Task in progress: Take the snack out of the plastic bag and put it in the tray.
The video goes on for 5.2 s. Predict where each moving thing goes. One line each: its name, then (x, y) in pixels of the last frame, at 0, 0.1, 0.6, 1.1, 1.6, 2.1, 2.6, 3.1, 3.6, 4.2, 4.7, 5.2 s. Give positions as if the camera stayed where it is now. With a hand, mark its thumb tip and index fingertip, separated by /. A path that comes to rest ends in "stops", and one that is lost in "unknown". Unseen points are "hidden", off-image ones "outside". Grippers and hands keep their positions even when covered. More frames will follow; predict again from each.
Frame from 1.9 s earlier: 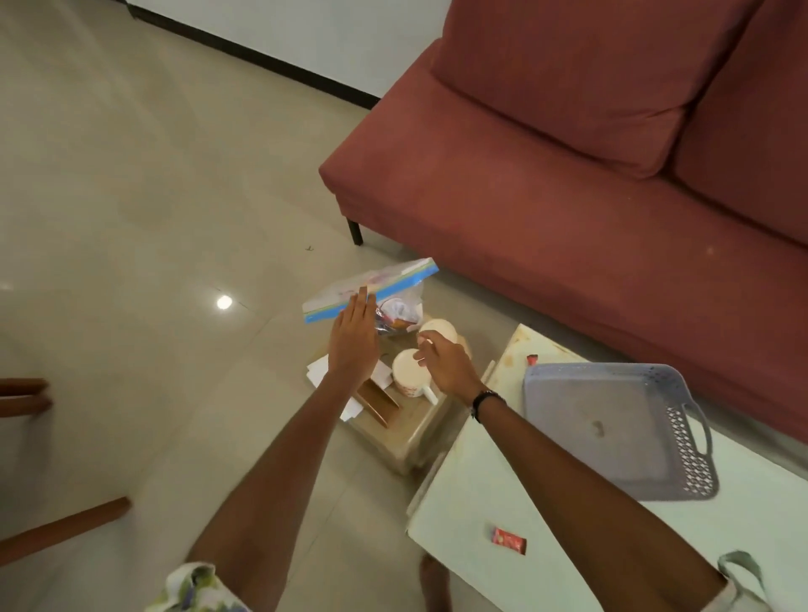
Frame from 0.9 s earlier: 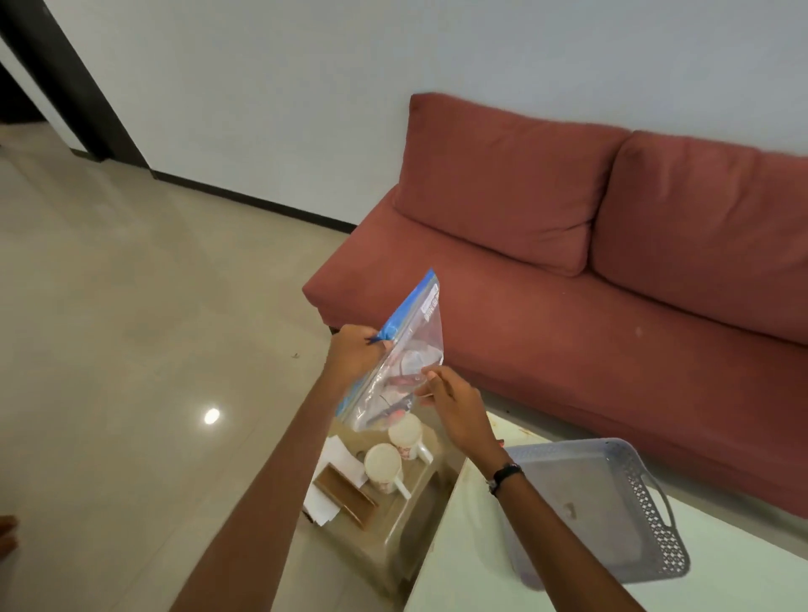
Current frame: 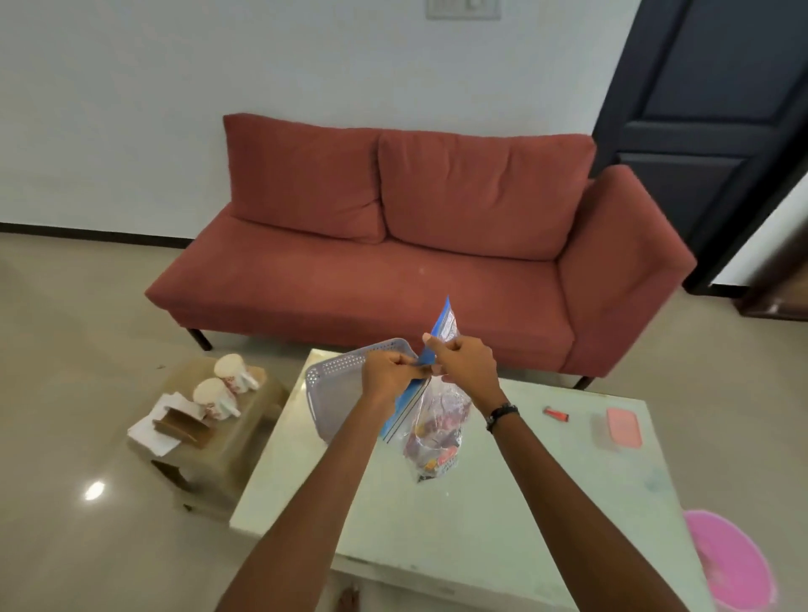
clear zip bag with blue seal: (433, 414) (446, 424) (446, 418) (421, 392) (394, 393) (404, 448) (392, 467) (395, 394) (381, 479) (390, 474) (399, 463) (397, 469)
left hand: (436, 374)/(422, 374) (457, 383)/(441, 383) (448, 376)/(449, 386) (424, 336)/(413, 350) (383, 329)/(371, 322) (408, 398)/(412, 413) (395, 415)/(400, 432) (389, 416)/(396, 431) (387, 416)/(384, 436) (397, 410)/(390, 414) (387, 408)/(379, 401) (392, 399)/(389, 407)
right hand: (428, 334)/(442, 366) (446, 347)/(456, 368) (464, 361)/(468, 375) (455, 336)/(470, 310) (416, 366)/(414, 370) (418, 408)/(416, 415) (398, 428)/(392, 438) (403, 425)/(396, 442) (394, 420)/(402, 429) (408, 414)/(416, 413) (410, 416)/(411, 423) (430, 412)/(434, 416)

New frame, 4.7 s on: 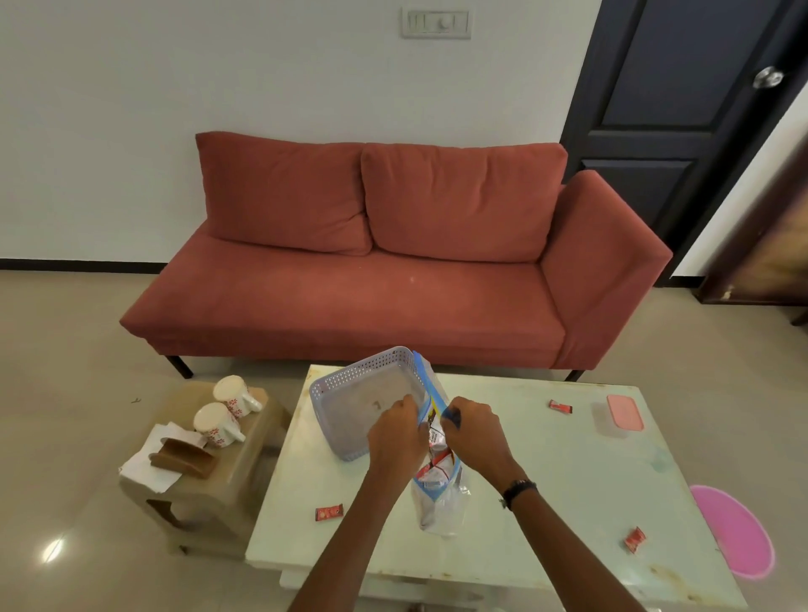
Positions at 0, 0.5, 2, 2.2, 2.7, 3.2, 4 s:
clear zip bag with blue seal: (438, 464) (437, 471) (451, 440) (440, 441) (395, 427) (375, 343) (368, 368)
salted peanuts packet: hidden hidden hidden hidden (408, 389) (420, 275) (401, 359)
left hand: (426, 409)/(415, 403) (431, 399)/(427, 408) (405, 394)/(403, 404) (390, 393)/(390, 407) (357, 374)/(361, 384) (330, 323)/(336, 329) (333, 348)/(336, 354)
right hand: (449, 415)/(450, 422) (468, 408)/(470, 413) (411, 427)/(420, 430) (413, 425)/(413, 433) (430, 364)/(438, 363) (444, 264)/(449, 267) (415, 351)/(414, 350)

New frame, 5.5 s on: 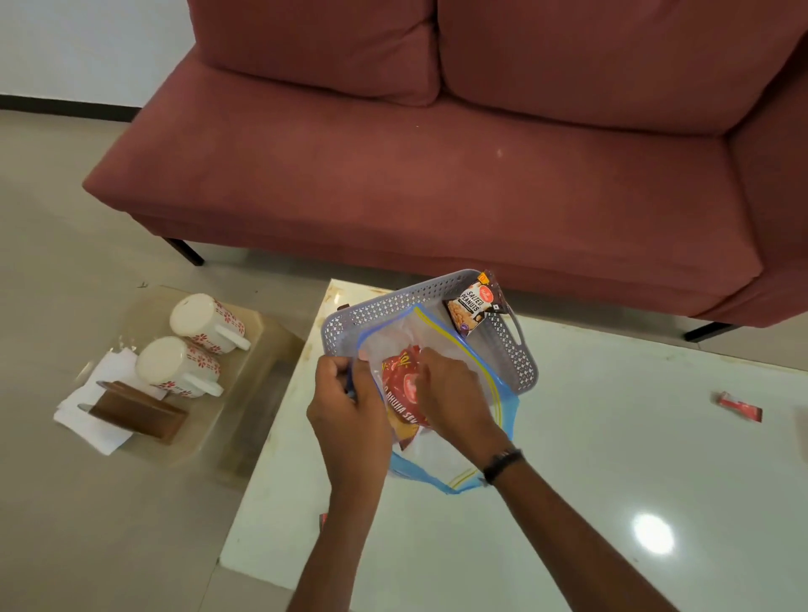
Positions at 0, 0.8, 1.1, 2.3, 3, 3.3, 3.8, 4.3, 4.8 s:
clear zip bag with blue seal: (429, 397) (414, 346) (415, 345) (447, 366) (397, 384) (385, 364) (378, 362) (383, 365) (435, 334)
red and yellow aloo bhujia packet: (404, 394) (531, 247) (505, 333) (508, 342) stops
red and yellow aloo bhujia packet: (428, 347) (428, 347) (428, 347) hidden (407, 365) (424, 316) (480, 296) (460, 345) (469, 345)
left hand: (362, 351)/(360, 360) (346, 308)/(345, 321) (351, 310)/(349, 322) (379, 335)/(377, 342) (337, 335)/(339, 350) (326, 323)/(327, 338) (313, 336)/(318, 350) (328, 332)/(326, 344) (360, 324)/(374, 337)
right hand: (422, 368)/(418, 366) (570, 223)/(591, 241) (533, 311)/(535, 318) (391, 353)/(388, 348) (423, 344)/(419, 345) (448, 289)/(459, 307) (501, 280)/(505, 289) (490, 333)/(482, 328) (426, 457)/(459, 380)

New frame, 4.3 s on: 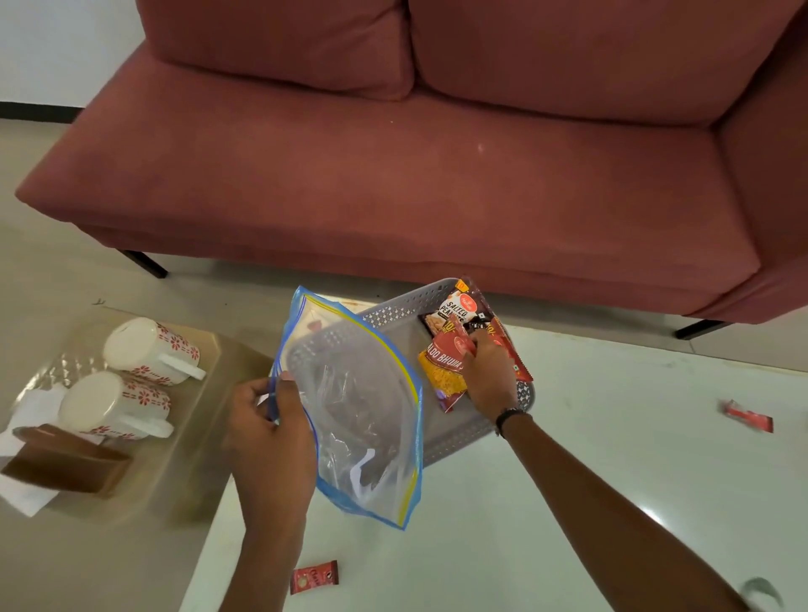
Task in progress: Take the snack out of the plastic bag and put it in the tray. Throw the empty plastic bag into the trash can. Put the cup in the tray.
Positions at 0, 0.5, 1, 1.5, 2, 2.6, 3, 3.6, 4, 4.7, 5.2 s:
clear zip bag with blue seal: (353, 406) (414, 370) (736, 602) hidden hidden outside outside outside outside outside outside
left hand: (282, 370)/(281, 383) (319, 362)/(336, 379) (290, 427)/(219, 385) unknown
right hand: (480, 350)/(471, 344) (407, 530)/(446, 422) outside unknown

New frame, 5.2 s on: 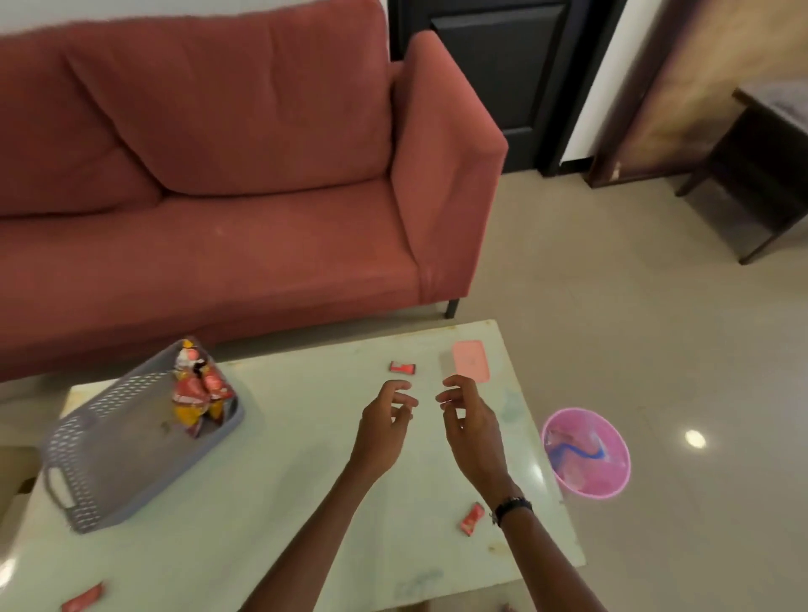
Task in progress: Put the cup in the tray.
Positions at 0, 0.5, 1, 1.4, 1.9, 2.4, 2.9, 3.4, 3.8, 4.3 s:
white mug with red flowers: outside outside outside outside outside outside outside (126, 402) stops
white mug with red flowers: outside outside outside outside outside outside (45, 421) (138, 442) (149, 438) (156, 430)
left hand: (407, 402)/(411, 387) (192, 483)/(204, 464) outside outside outside outside outside (103, 423)/(116, 420) stops
right hand: (453, 408)/(446, 383) (266, 464)/(253, 446) (6, 573)/outside outside outside outside (22, 461)/(23, 467) (111, 469)/(109, 470) (118, 462)/(116, 468) (121, 453)/(126, 454)

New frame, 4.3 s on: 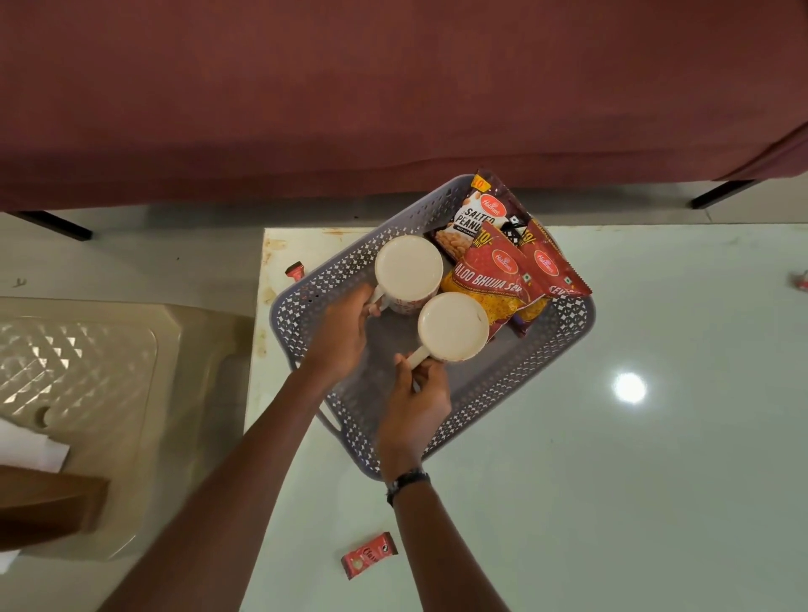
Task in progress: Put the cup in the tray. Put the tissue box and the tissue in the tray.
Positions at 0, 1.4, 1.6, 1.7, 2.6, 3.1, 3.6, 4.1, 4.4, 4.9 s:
brown wooden tissue holder: (50, 505) (50, 505) (50, 505) (13, 497) (138, 439) (355, 363) (361, 365) (356, 373) stops
stack of white tissues: (28, 452) (28, 452) (28, 452) (28, 452) (28, 452) (28, 452) (28, 452) (28, 452) (28, 452) (13, 467)
left hand: (372, 300)/(385, 293) outside outside outside (101, 500)/(65, 458) (347, 403)/(335, 368) (371, 394)/(352, 373) (148, 478)/(145, 451) outside outside
right hand: (403, 357)/(408, 360) (54, 544)/(36, 536) outside outside (124, 468)/(116, 444) (372, 381)/(368, 373) (385, 383)/(391, 382) (221, 434)/(212, 411) outside (4, 493)/outside

